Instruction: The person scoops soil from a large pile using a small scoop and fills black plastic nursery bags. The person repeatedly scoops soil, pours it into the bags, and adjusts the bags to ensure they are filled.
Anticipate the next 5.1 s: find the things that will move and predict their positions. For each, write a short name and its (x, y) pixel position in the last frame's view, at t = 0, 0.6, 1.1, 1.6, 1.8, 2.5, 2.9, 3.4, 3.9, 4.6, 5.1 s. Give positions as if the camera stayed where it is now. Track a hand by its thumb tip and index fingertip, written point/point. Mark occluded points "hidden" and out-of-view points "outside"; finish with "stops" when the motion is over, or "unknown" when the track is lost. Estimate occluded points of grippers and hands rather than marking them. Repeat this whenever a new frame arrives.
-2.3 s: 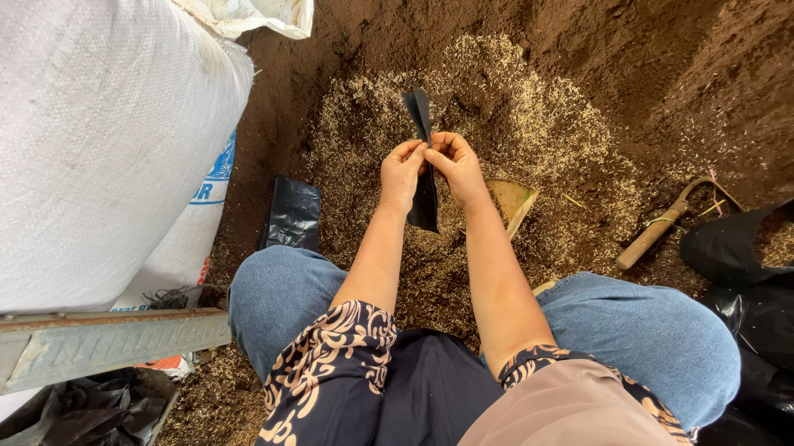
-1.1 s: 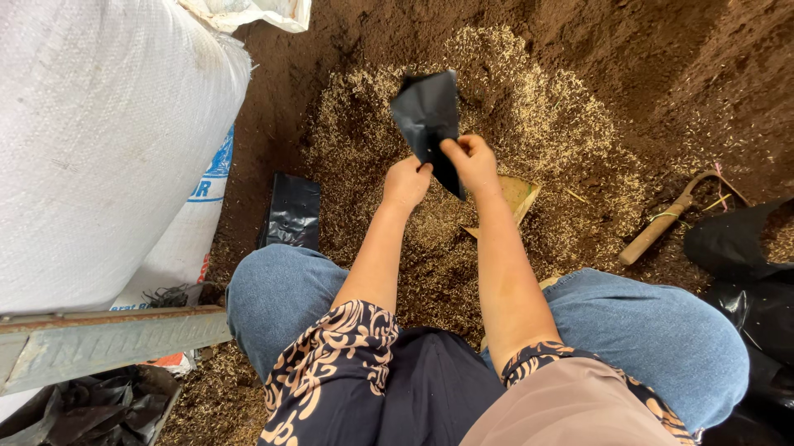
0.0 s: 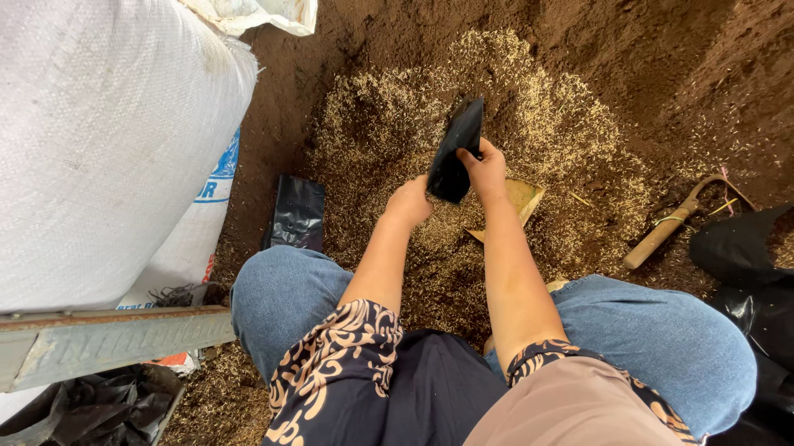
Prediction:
black plastic nursery bag: (454, 151) (426, 142) (441, 152) (449, 169) (449, 175) (448, 165) (444, 176) (428, 182) (435, 170) (431, 171) (444, 164)
left hand: (424, 197)/(425, 180) (416, 154)/(417, 166) (421, 168)/(424, 141) (436, 162)/(441, 145) (437, 162)/(442, 146) (438, 162)/(440, 151) (445, 164)/(442, 154) (430, 156)/(430, 157) (438, 154)/(441, 156) (433, 154)/(435, 157) (410, 152)/(411, 159)
right hand: (459, 152)/(459, 146) (428, 179)/(422, 185) (435, 155)/(438, 155) (444, 151)/(443, 152) (446, 151)/(443, 153) (449, 151)/(447, 154) (451, 151)/(450, 155) (441, 155)/(435, 152) (450, 150)/(444, 150) (443, 150)/(439, 151) (471, 147)/(468, 149)

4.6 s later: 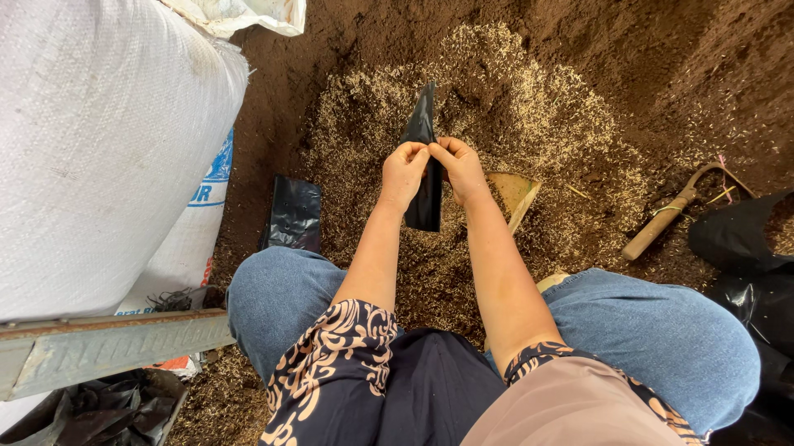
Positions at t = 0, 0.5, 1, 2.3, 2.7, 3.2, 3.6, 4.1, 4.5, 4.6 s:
black plastic nursery bag: (426, 167) (438, 159) (421, 135) (454, 176) (463, 170) (428, 176) (432, 172) (436, 195) (419, 169) (419, 175)
left hand: (426, 149)/(428, 152) (403, 148)/(404, 155) (412, 151)/(409, 154) (442, 173)/(428, 153) (444, 188)/(444, 167) (417, 160)/(416, 172) (381, 160)/(382, 171) (413, 183)/(411, 170) (387, 172)/(386, 167) (379, 166)/(380, 161)
right hand: (437, 145)/(432, 146) (465, 141)/(463, 143) (439, 148)/(442, 156) (479, 145)/(476, 154) (490, 161)/(489, 165) (438, 151)/(440, 150) (481, 171)/(490, 149) (458, 156)/(453, 146) (445, 174)/(449, 162) (463, 180)/(463, 166)

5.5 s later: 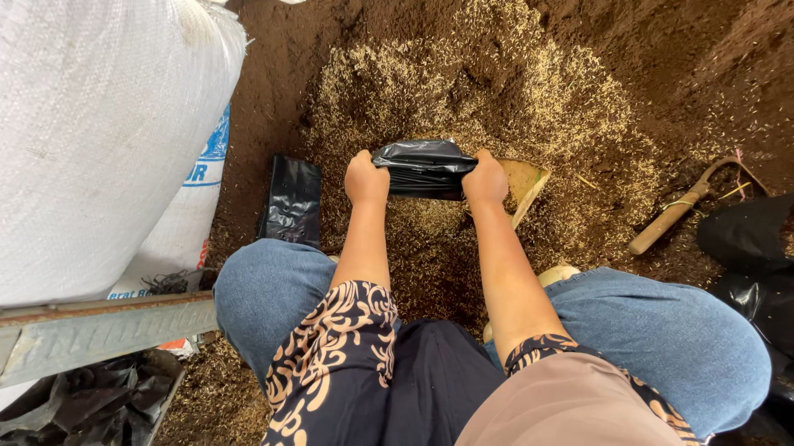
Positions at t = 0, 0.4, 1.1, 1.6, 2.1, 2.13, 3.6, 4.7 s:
black plastic nursery bag: (424, 168) (428, 165) (414, 163) (437, 147) (432, 156) (433, 155) (423, 167) (392, 174)
left hand: (378, 165)/(372, 167) (384, 172)/(374, 159) (375, 165)/(364, 161) (433, 176)/(431, 160) (402, 166)/(401, 152) (403, 169)/(403, 153) (387, 157)/(390, 150) (373, 236)/(344, 233)
right hand: (476, 175)/(476, 160) (474, 171)/(473, 161) (447, 155)/(466, 144) (454, 143)/(447, 140) (456, 136)/(439, 139) (456, 134)/(440, 136) (447, 140)/(429, 142) (528, 196)/(546, 190)

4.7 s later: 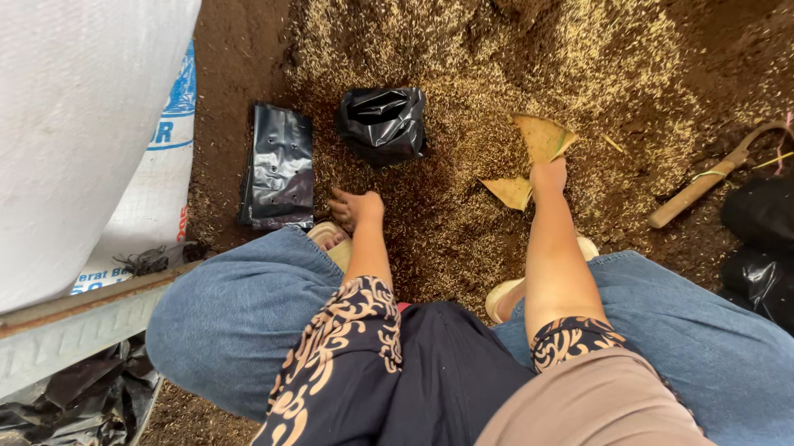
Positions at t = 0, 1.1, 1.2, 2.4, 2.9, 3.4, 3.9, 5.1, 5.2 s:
black plastic nursery bag: (382, 124) (382, 124) (382, 124) (382, 124) (343, 122) (406, 107) (423, 101) (375, 140) (372, 146)
yellowish plastic scoop: (533, 155) (528, 150) (535, 150) (516, 129) (521, 123) (537, 119) (515, 121) (400, 110) (397, 109)
left hand: (364, 192)/(332, 187) (498, 138)/(475, 117) (485, 119)/(458, 97) (423, 75)/(419, 63) (334, 107)/(281, 98) (364, 106)/(352, 93) (403, 95)/(389, 90) (379, 168)/(374, 172) (370, 171)/(367, 179)
right hand: (541, 154)/(560, 148) (535, 149)/(560, 138) (549, 143)/(570, 141) (536, 126)/(525, 129) (538, 120)/(538, 131) (553, 114)/(556, 125) (530, 108)/(520, 116) (382, 130)/(418, 78) (384, 129)/(419, 76)

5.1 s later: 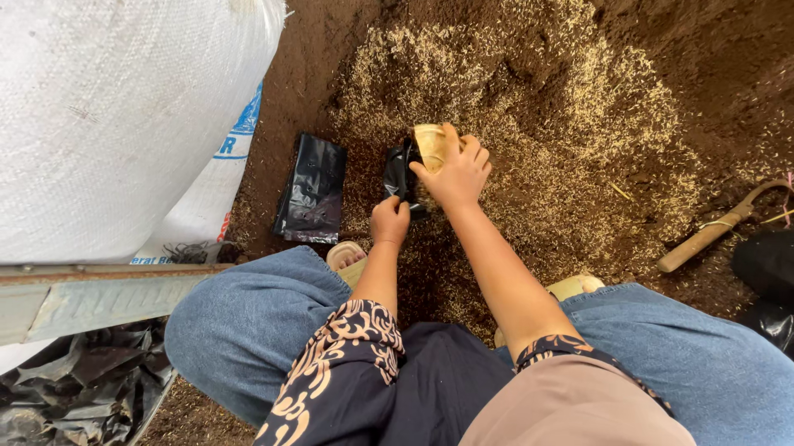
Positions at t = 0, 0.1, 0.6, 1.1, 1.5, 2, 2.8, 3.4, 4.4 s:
yellowish plastic scoop: (432, 149) (430, 148) (576, 220) (542, 237) (533, 176) (490, 138) (553, 210) (548, 205) (543, 204)
left hand: (405, 201)/(399, 205) (396, 203)/(392, 210) (394, 232)/(391, 235) (471, 245)/(469, 251) (479, 196)/(461, 181) (458, 198)/(437, 176) (448, 161)/(428, 145) (492, 168)/(479, 154) (474, 200)/(444, 191)
right hand: (413, 166)/(449, 125) (416, 164)/(450, 123) (604, 218)/(623, 186) (565, 234)/(579, 208) (547, 179)/(578, 143) (498, 149)/(490, 114) (568, 199)/(593, 179) (543, 198)/(569, 185) (537, 199)/(564, 183)

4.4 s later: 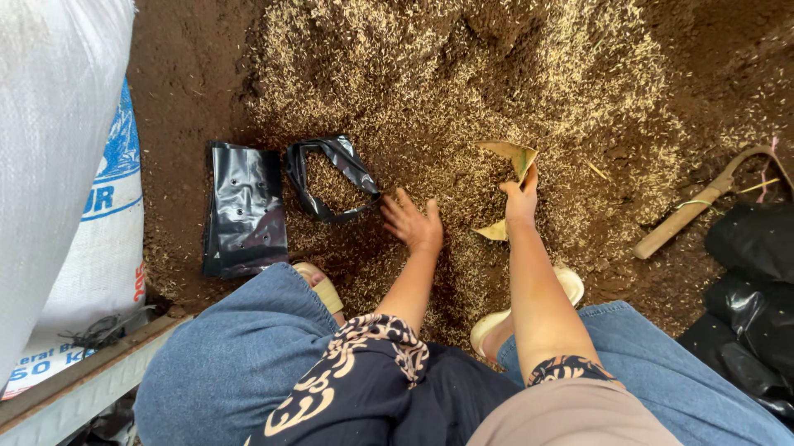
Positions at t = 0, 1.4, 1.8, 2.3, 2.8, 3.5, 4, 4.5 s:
black plastic nursery bag: (333, 178) (338, 175) (421, 182) (408, 189) (423, 184) (417, 170) (435, 176) (437, 181)
yellowish plastic scoop: (509, 183) (424, 153) (459, 131) (466, 116) (544, 129) stops
left hand: (432, 199)/(397, 189) (375, 191)/(379, 176) (406, 187)/(407, 170) (369, 201)/(365, 199) (385, 173)/(383, 156) (378, 171)/(372, 177) (426, 197)/(425, 203) (450, 207)/(447, 212)
right hand: (503, 189)/(531, 164) (433, 157)/(432, 154) (445, 145)/(481, 136) (453, 147)/(511, 111) (459, 170)/(479, 140) (464, 172)/(470, 182) (432, 184)/(425, 181) (432, 187)/(433, 183)

